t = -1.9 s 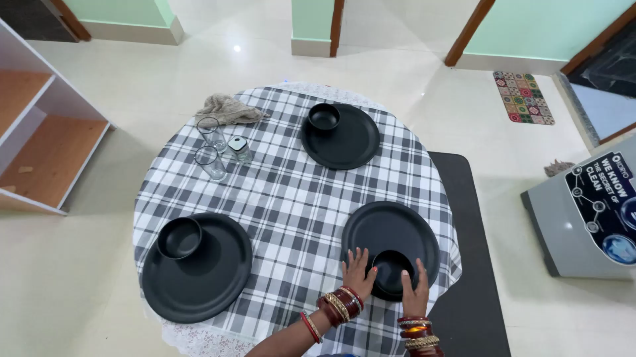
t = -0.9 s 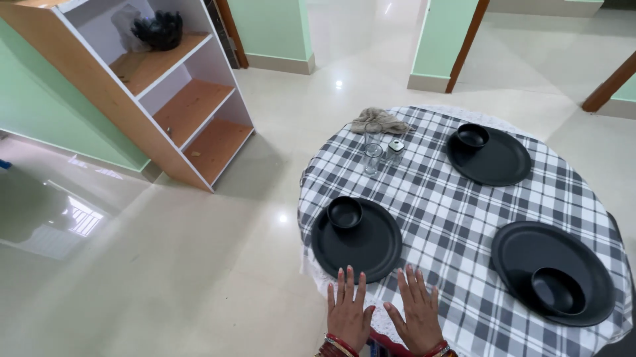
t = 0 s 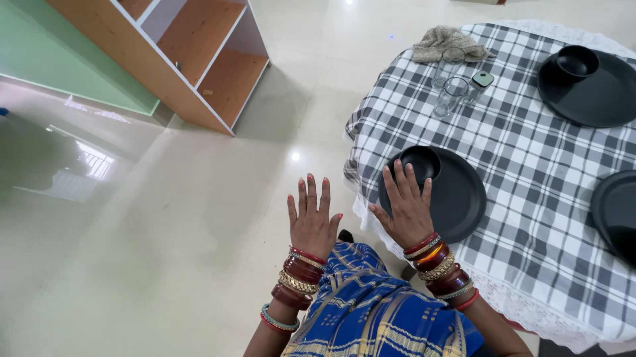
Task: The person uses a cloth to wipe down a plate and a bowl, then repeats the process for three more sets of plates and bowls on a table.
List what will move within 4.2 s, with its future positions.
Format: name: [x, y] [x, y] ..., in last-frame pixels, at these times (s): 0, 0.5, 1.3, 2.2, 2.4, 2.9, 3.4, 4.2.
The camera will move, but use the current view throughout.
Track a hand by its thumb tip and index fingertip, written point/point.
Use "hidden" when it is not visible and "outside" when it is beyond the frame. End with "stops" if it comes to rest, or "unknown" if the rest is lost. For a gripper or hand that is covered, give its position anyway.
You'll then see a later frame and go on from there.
beige knitted cloth: [446, 46] [446, 46] [446, 46] [479, 49] [489, 38] [509, 43] outside outside
left hand: [340, 213]/[324, 180] [311, 167]/[303, 134] [309, 117]/[319, 89] [403, 56]/[424, 38] [425, 48]/[450, 32] [472, 39]/[503, 29] outside outside
right hand: [370, 205]/[387, 169] [333, 163]/[354, 134] [326, 123]/[359, 110] [424, 90]/[457, 84] [437, 84]/[470, 81] [452, 85]/[482, 91] [537, 27]/[552, 27] outside

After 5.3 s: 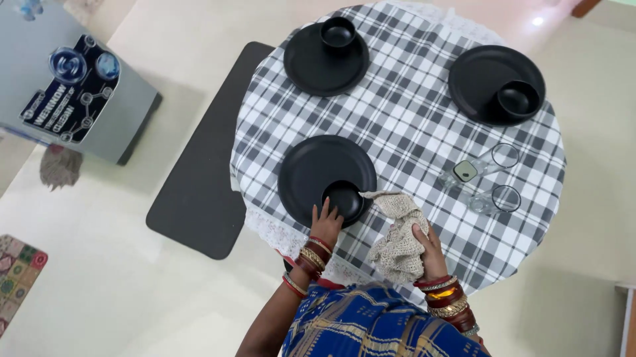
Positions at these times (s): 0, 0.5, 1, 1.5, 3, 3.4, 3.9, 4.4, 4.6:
beige knitted cloth: [399, 238] [380, 235] [348, 254] [341, 239] [297, 145] [279, 156] [299, 169] [304, 144] [292, 140]
black plate: [327, 181] [327, 181] [327, 181] [323, 179] [302, 163] stops
small black bowl: [343, 200] [383, 238] [369, 240] stops
left hand: [337, 224]/[340, 219] [354, 259]/[355, 260] [315, 234]/[325, 202] [308, 223]/[324, 209] [288, 157]/[300, 133] stops
right hand: [417, 225]/[412, 213] [411, 239]/[416, 229] [386, 270]/[393, 260] [377, 248]/[385, 237] [295, 147]/[318, 135] [278, 161]/[291, 142] [308, 183]/[318, 162] [311, 155]/[319, 134] [295, 149]/[304, 128]

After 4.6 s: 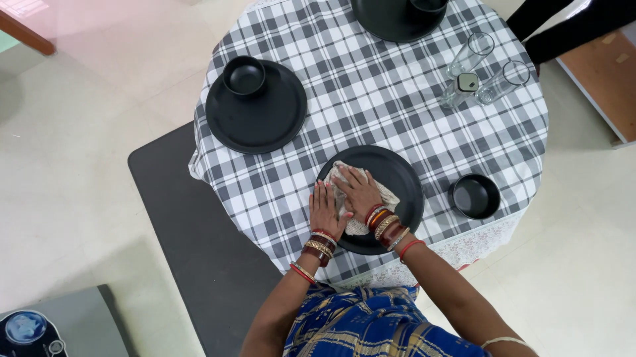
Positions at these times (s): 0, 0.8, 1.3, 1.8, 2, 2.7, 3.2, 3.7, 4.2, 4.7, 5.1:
beige knitted cloth: [358, 196] [396, 216] [369, 190] [367, 225] [384, 234] [370, 189] [368, 225] [400, 204] [361, 193] [378, 233] [413, 236]
black plate: [369, 200] [371, 204] [371, 203] [372, 203] [372, 204] [372, 202] [373, 202] [371, 202] [372, 200] [378, 206] [380, 210]
left hand: [354, 212]/[327, 182] [356, 213]/[329, 184] [357, 214]/[330, 184] [354, 214]/[328, 183] [355, 212]/[328, 183] [356, 214]/[331, 183] [355, 212]/[329, 182] [357, 213]/[331, 182] [356, 213]/[330, 182] [356, 210]/[330, 181] [363, 222]/[344, 189]
right hand: [346, 198]/[333, 175] [391, 216]/[375, 195] [360, 189]/[346, 169] [354, 226]/[338, 207] [377, 233]/[360, 216] [361, 187]/[347, 167] [357, 225]/[340, 209] [394, 201]/[379, 182] [349, 193]/[337, 174] [369, 234]/[352, 219] [413, 233]/[394, 220]

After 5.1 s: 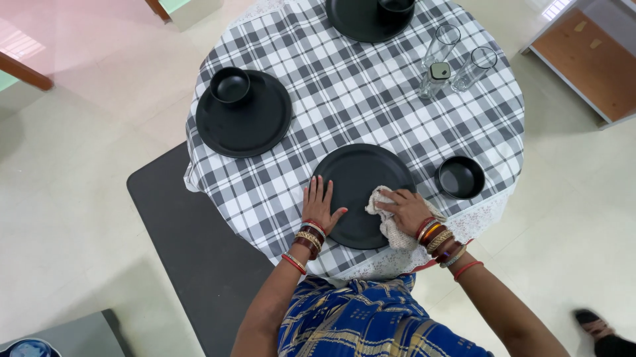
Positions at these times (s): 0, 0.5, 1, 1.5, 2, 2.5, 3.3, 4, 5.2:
beige knitted cloth: [397, 218] [437, 196] [438, 196] [372, 218] [431, 183] [369, 226] [363, 222] [420, 182] [337, 235]
black plate: [364, 196] [367, 197] [399, 170] [386, 213] [378, 213] [373, 230] [361, 230] [362, 210] [372, 201]
left hand: [348, 209]/[329, 180] [353, 252]/[365, 227] [372, 201]/[371, 189] [354, 228]/[359, 225] [337, 247]/[346, 238] [350, 240]/[355, 237] [343, 237]/[354, 230] [326, 246]/[340, 237] [317, 215]/[321, 203]
right hand: [397, 214]/[378, 205] [452, 184]/[438, 168] [460, 187]/[457, 166] [380, 218]/[376, 184] [436, 164]/[440, 141] [373, 230]/[369, 192] [369, 217]/[359, 191] [421, 156]/[423, 136] [336, 225]/[321, 200]

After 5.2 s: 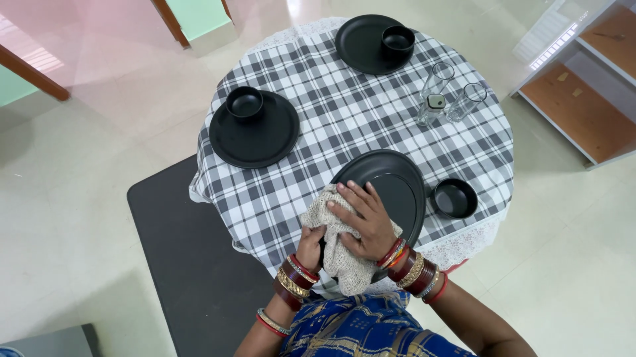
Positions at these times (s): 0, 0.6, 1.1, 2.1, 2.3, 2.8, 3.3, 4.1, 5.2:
beige knitted cloth: [343, 238] [371, 211] [353, 208] [444, 189] [449, 188] [376, 218] [364, 226] [353, 214] [364, 237]
black plate: [375, 213] [347, 202] [374, 216] [355, 206] [336, 206] [359, 228] stops
left hand: [322, 224]/[326, 213] [293, 211]/[310, 204] [330, 225]/[343, 217] [288, 209]/[304, 199] [279, 207]/[293, 200] [319, 213]/[326, 209] [318, 221]/[306, 208] [313, 222]/[303, 204] [309, 222]/[304, 204]
right hand: [342, 229]/[330, 203] [371, 205]/[373, 176] [357, 192]/[351, 162] [433, 179]/[419, 164] [447, 167]/[435, 154] [379, 195]/[378, 183] [352, 231]/[362, 196] [340, 217]/[343, 182] [348, 222]/[355, 205]

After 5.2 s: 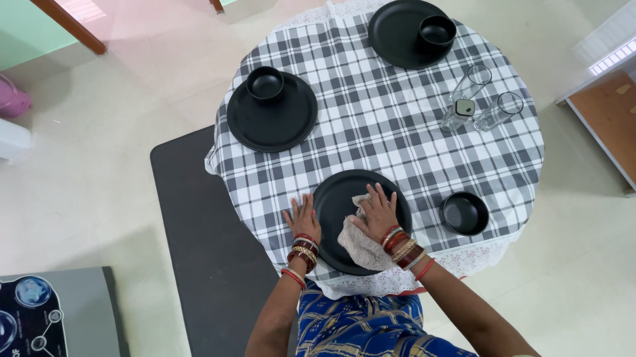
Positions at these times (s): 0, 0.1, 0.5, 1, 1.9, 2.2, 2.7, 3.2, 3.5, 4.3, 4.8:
beige knitted cloth: [365, 236] [365, 234] [359, 227] [340, 212] [372, 219] [343, 212] [353, 241] [375, 214] [347, 207] [373, 222] [350, 212]
left hand: [312, 212]/[310, 193] [312, 212]/[309, 193] [312, 210]/[308, 192] [314, 206]/[311, 193] [314, 208]/[313, 193] [312, 210]/[313, 192] [312, 210]/[314, 192] [312, 210]/[311, 191] [311, 210]/[311, 191] [326, 210]/[325, 191] [318, 214]/[322, 190]
right hand: [350, 219]/[361, 203] [353, 238]/[350, 203] [354, 233]/[347, 209] [328, 207]/[330, 190] [367, 210]/[367, 192] [338, 205]/[330, 191] [349, 240]/[340, 224] [371, 208]/[365, 192] [340, 200]/[335, 186] [366, 214]/[363, 197] [339, 208]/[332, 191]

